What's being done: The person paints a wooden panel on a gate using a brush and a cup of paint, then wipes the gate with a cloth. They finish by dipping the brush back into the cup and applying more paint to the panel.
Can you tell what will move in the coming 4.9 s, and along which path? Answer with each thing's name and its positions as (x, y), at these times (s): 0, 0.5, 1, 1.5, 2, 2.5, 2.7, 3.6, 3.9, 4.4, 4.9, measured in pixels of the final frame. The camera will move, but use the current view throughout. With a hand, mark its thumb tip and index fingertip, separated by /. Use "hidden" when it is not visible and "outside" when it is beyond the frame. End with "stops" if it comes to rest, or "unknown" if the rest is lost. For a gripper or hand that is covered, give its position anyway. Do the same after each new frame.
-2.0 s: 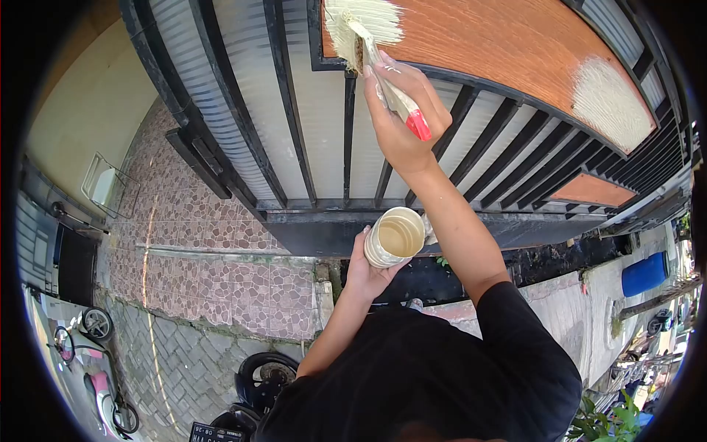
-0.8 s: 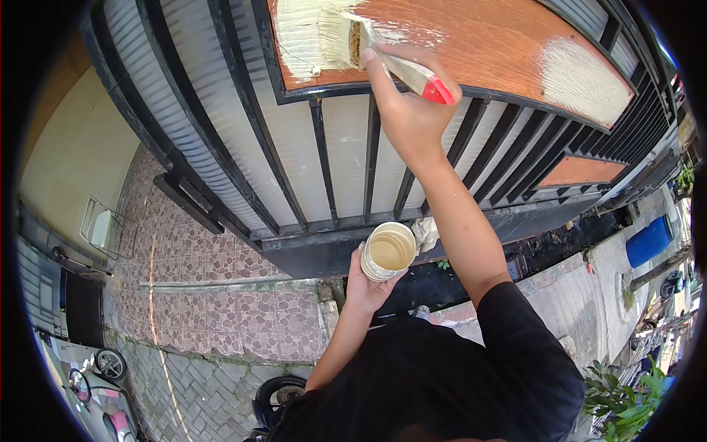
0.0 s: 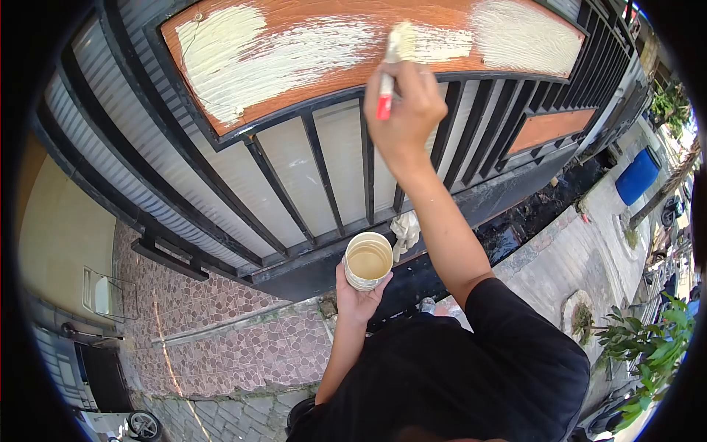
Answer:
paintbrush with red-tipped handle: (391, 69) (513, 92) (448, 86) (475, 78) (333, 121) (460, 88) (417, 92) (413, 91) (455, 68) (361, 72) (506, 63)
cup of cream paint: (368, 261) (370, 261) (372, 257) (383, 258) (369, 264) (366, 263) (364, 264) (378, 258) (395, 251) (381, 256) (387, 250)
left hand: (344, 260)/(366, 250) (346, 259)/(369, 249) (346, 256)/(374, 247) (359, 254)/(383, 245) (346, 261)/(370, 250) (340, 263)/(363, 251) (340, 265)/(362, 253) (355, 255)/(379, 245) (372, 248)/(395, 238) (356, 256)/(382, 245) (360, 248)/(387, 237)
right hand: (380, 68)/(387, 69) (511, 85)/(516, 87) (441, 75)/(450, 77) (475, 78)/(482, 79) (319, 114)/(330, 115) (461, 75)/(464, 81) (409, 80)/(415, 85) (404, 77)/(412, 83) (453, 63)/(459, 67) (355, 86)/(351, 76) (504, 62)/(505, 57)

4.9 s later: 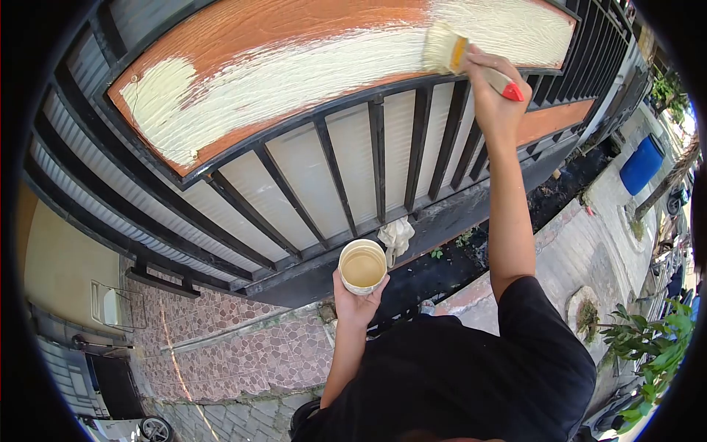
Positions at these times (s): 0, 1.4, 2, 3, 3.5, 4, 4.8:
paintbrush with red-tipped handle: (473, 62) (436, 75) (464, 70) (225, 166) (320, 97) (382, 47) (178, 134)
cup of cream paint: (362, 267) (367, 268) (367, 268) (346, 284) (347, 282) (355, 271) (362, 275)
left hand: (335, 267)/(362, 254) (343, 268)/(372, 256) (339, 268)/(367, 255) (320, 290)/(344, 273) (319, 288)/(342, 271) (327, 277)/(349, 259) (333, 276)/(360, 261)
right hand: (470, 60)/(471, 54) (427, 76)/(424, 66) (460, 66)/(459, 56) (230, 178)/(216, 176) (308, 110)/(295, 102) (380, 49)/(377, 41) (183, 151)/(173, 151)

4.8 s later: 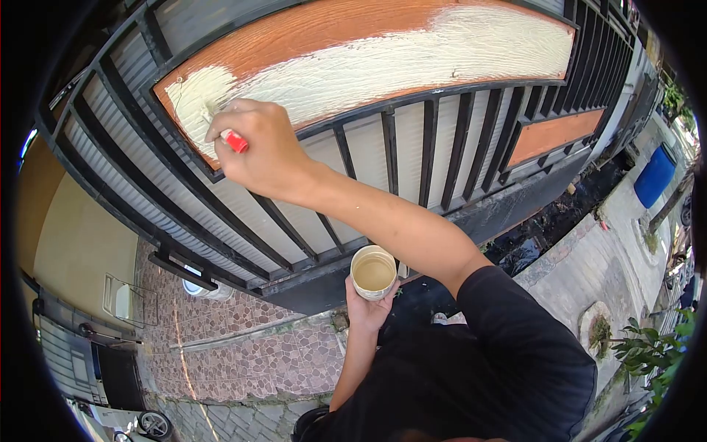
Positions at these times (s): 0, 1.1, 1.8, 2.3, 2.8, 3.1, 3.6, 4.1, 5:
paintbrush with red-tipped handle: (222, 126) (190, 136) (402, 37) (411, 34) (409, 26) (224, 89) (506, 37) (444, 26) (192, 132)
cup of cream paint: (373, 273) (345, 284) (359, 273) (370, 269) (368, 273) (364, 273) (375, 269) (355, 278) (360, 275)
left hand: (346, 272)/(372, 260) (324, 284)/(344, 272) (335, 271)/(364, 261) (348, 267)/(374, 258) (346, 269)/(373, 260) (344, 273)/(371, 263) (352, 266)/(380, 256) (334, 276)/(356, 266) (337, 273)/(362, 262)
right hand: (225, 140)/(217, 139) (193, 148)/(186, 144) (385, 48)/(386, 40) (407, 32)/(402, 29) (393, 41)/(395, 31) (232, 100)/(225, 97) (503, 30)/(507, 30) (439, 17)/(444, 35) (186, 127)/(201, 125)

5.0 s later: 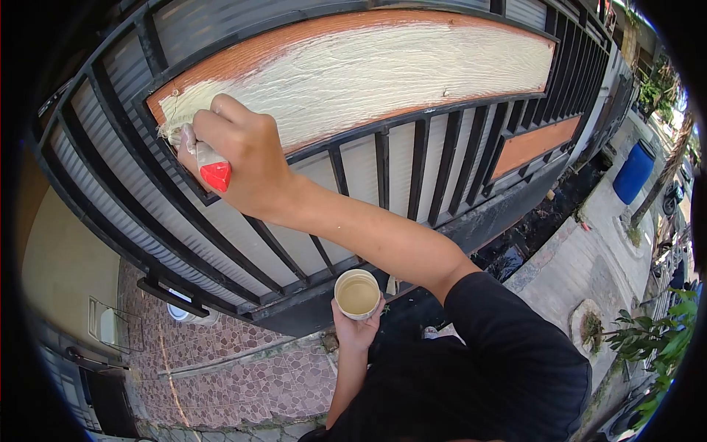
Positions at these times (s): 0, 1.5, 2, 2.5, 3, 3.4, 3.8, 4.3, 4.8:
paintbrush with red-tipped handle: (194, 149) (195, 130) (216, 112) (252, 91) (452, 46) (228, 112) (438, 40) (446, 42) (431, 41)
cup of cream paint: (357, 295) (345, 310) (347, 305) (348, 302) (357, 300) (361, 298) (375, 292) stops
left hand: (333, 295)/(358, 282) (319, 311)/(339, 297) (322, 307)/(342, 292) (323, 303)/(345, 289) (329, 301)/(352, 288) (333, 299)/(357, 285) (348, 292)/(373, 280) stops
right hand: (187, 144)/(205, 143) (167, 128)/(180, 129) (198, 95)/(210, 95) (233, 70)/(240, 79) (440, 29)/(442, 32) (231, 121)/(223, 102) (433, 25)/(435, 36) (437, 33)/(444, 33) (424, 34)/(426, 28)

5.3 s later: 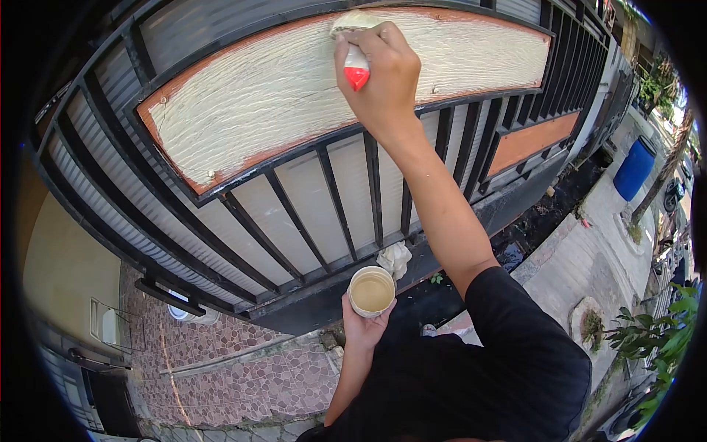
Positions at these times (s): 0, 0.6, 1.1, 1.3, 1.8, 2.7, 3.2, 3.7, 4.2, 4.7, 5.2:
paintbrush with red-tipped handle: (355, 50) (295, 67) (394, 36) (288, 66) (172, 130) (208, 115) (174, 151) (161, 124) (156, 124) (180, 124) (223, 100)
cup of cream paint: (371, 292) (368, 293) (369, 294) (362, 296) (339, 310) (335, 307) (328, 310) (332, 306) (332, 305) (334, 305) (342, 301)
left hand: (344, 291)/(369, 278) (340, 291)/(364, 278) (340, 292)/(365, 280) (334, 296)/(357, 283) (313, 310)/(333, 297) (308, 309)/(327, 294) (302, 313)/(318, 297) (305, 311)/(323, 295) stops
right hand: (340, 43)/(343, 38) (284, 65)/(288, 59) (383, 29)/(388, 28) (276, 58)/(281, 54) (160, 143)/(166, 128) (189, 104)/(201, 117) (160, 142)/(170, 149) (145, 122)/(159, 130) (146, 131)/(142, 117) (168, 125)/(168, 116) (213, 97)/(214, 89)

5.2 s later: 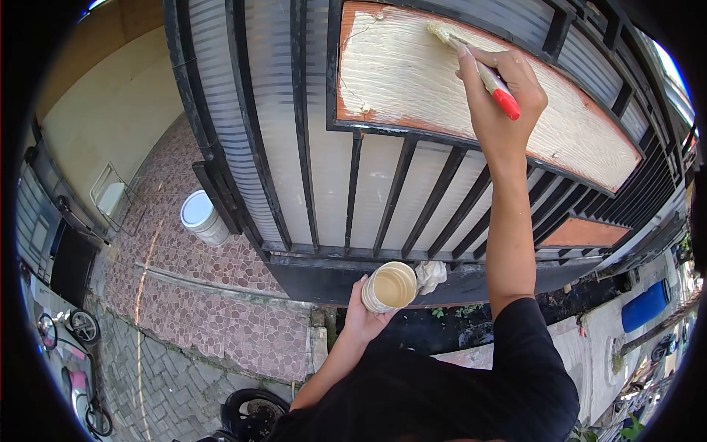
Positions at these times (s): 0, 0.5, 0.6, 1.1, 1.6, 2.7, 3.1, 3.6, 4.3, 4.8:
paintbrush with red-tipped handle: (473, 66) (480, 56) (505, 67) (583, 117) (612, 161) (383, 122) (565, 162) (474, 141) (623, 168) (616, 155)
cup of cream paint: (398, 287) (406, 288) (412, 288) (442, 291) (454, 293) (370, 289) (387, 284) (400, 284) (447, 286) (461, 291)
right hand: (465, 57)/(471, 52) (476, 53)/(481, 49) (499, 63)/(505, 59) (582, 118)/(585, 117) (612, 160)/(612, 159) (377, 110)/(382, 105) (569, 154)/(564, 157) (478, 130)/(485, 125) (623, 157)/(621, 159) (614, 151)/(616, 146)

